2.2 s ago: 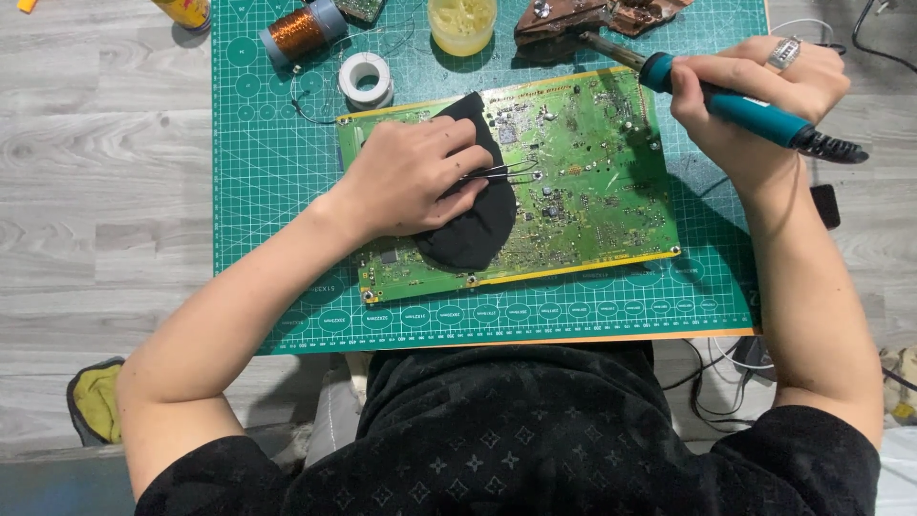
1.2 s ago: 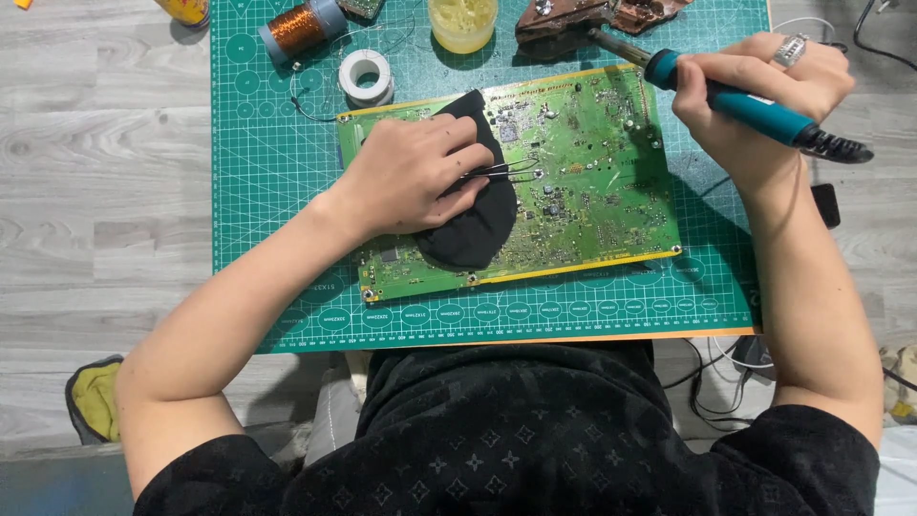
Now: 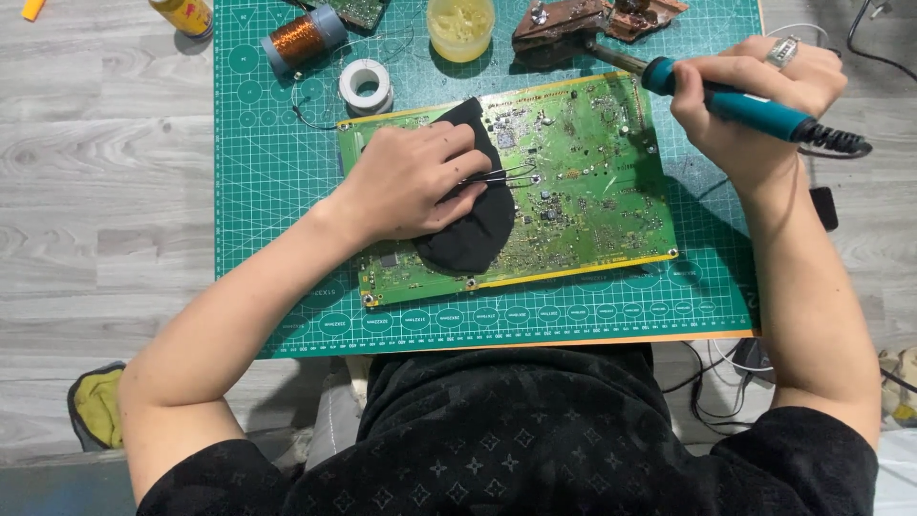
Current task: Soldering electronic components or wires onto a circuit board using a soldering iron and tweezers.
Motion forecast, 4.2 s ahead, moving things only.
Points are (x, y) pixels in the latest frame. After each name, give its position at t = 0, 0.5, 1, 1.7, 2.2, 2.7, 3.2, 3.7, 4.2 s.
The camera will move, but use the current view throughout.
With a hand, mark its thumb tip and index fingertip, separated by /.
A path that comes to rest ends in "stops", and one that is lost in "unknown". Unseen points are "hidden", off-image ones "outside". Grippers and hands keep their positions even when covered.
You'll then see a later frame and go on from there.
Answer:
teal soldering iron: (708, 95) (717, 93) (721, 91) (716, 81) (736, 76) (767, 37) (765, 39) (763, 29) (727, 26)
right hand: (679, 59)/(682, 73) (685, 57)/(689, 72) (687, 60)/(694, 69) (688, 52)/(691, 58) (711, 42)/(707, 57) outside/(778, 25) outside/(780, 30) outside (701, 33)/(760, 5)

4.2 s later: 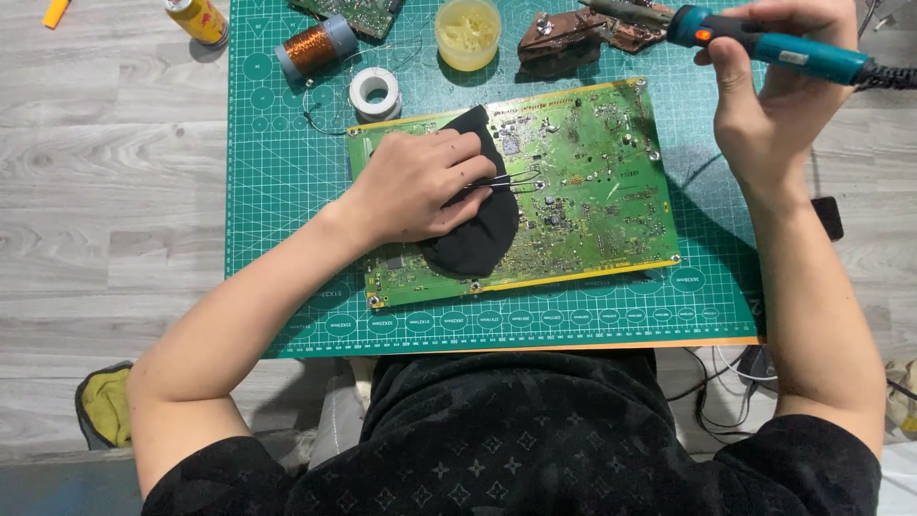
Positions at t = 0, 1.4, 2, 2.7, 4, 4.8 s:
teal soldering iron: (734, 36) (758, 27) (787, 30) (745, 17) (730, 19) (742, 6)
right hand: (708, 42)/(766, 15) (754, 25)/(805, 12) (804, 17)/(837, 9) (762, 17)/outside (747, 11)/(770, 5) outside

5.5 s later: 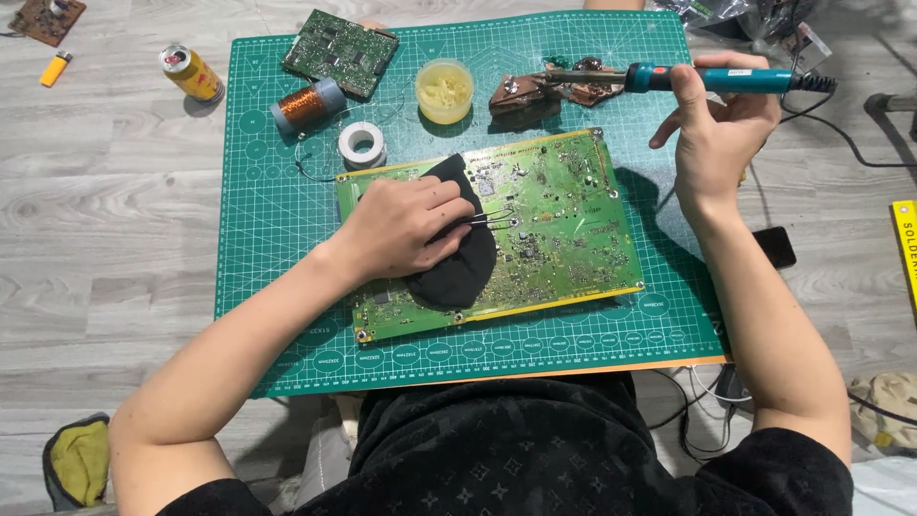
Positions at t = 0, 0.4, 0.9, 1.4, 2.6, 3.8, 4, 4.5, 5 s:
teal soldering iron: (673, 79) (668, 80) (671, 81) (671, 116) (644, 140) (644, 142) (644, 140) (648, 141) (632, 149)
metal tweezers: (476, 219) (477, 219) (477, 219) (476, 221) (483, 242) stops
left hand: (465, 222)/(460, 211) (465, 223)/(460, 211) (465, 224)/(460, 212) (465, 221)/(460, 212) (464, 234)/(482, 226) (466, 233)/(483, 226) (468, 233)/(478, 227) (465, 240)/(480, 229) (463, 241)/(480, 229)
right hand: (678, 70)/(704, 60) (671, 76)/(696, 65) (677, 74)/(700, 62) (695, 70)/(696, 87) (655, 95)/(661, 106) (657, 97)/(661, 108) (657, 97)/(661, 107) (660, 97)/(668, 104) (643, 105)/(649, 115)

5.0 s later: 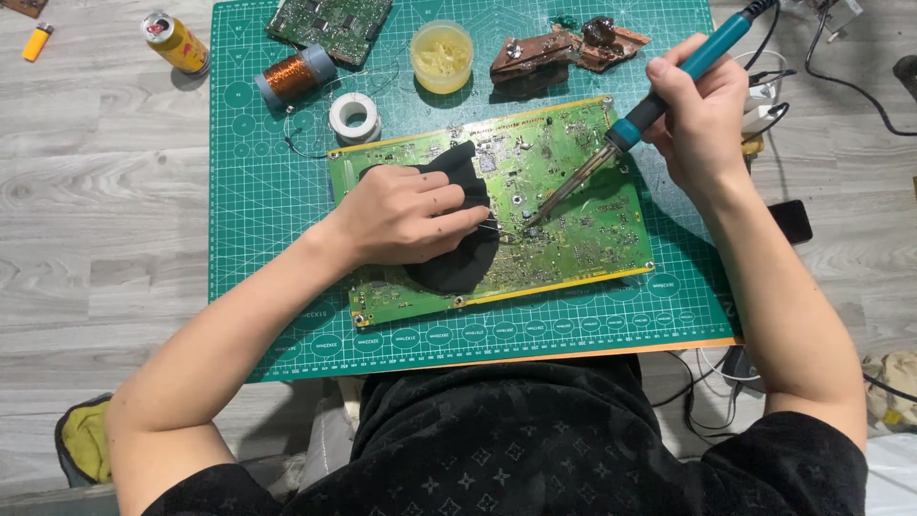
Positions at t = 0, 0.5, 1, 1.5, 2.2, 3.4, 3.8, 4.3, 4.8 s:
teal soldering iron: (643, 116) (642, 116) (641, 118) (643, 118) (644, 116) (660, 115) stops
right hand: (657, 65)/(663, 77) (652, 72)/(662, 80) (652, 75)/(664, 81) (651, 75)/(666, 81) (655, 71)/(671, 73) (677, 65)/(687, 68) stops

